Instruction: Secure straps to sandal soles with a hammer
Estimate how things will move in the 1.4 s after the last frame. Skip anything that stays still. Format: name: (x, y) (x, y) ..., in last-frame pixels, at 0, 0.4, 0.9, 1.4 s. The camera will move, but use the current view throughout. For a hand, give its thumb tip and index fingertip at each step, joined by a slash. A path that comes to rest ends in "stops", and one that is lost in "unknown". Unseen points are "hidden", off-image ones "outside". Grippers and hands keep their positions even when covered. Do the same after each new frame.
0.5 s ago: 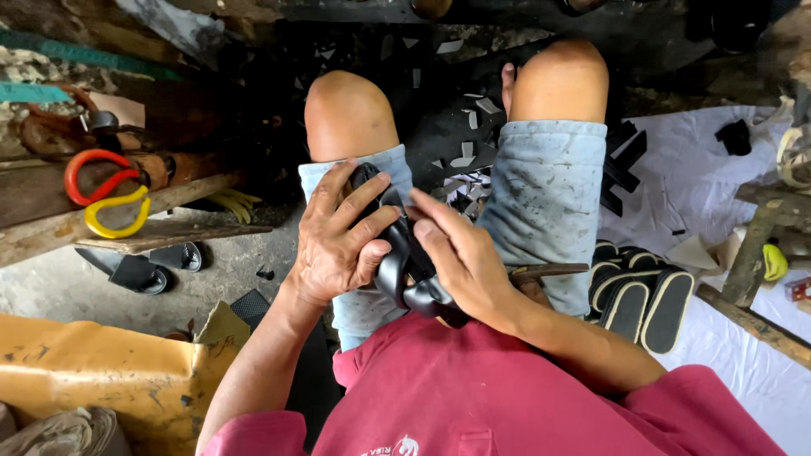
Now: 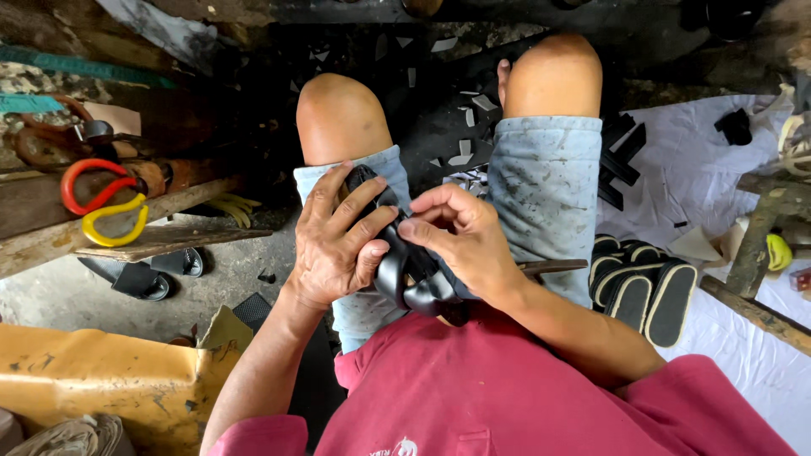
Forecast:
black sandal with straps: (403, 253) (406, 253) (407, 259) (384, 266)
left hand: (384, 250)/(396, 210) (392, 249)/(394, 210) (369, 281)/(377, 197) (344, 225)/(322, 182)
right hand: (402, 231)/(409, 206) (402, 220)/(419, 207) (387, 236)/(403, 195) (365, 257)/(393, 202)

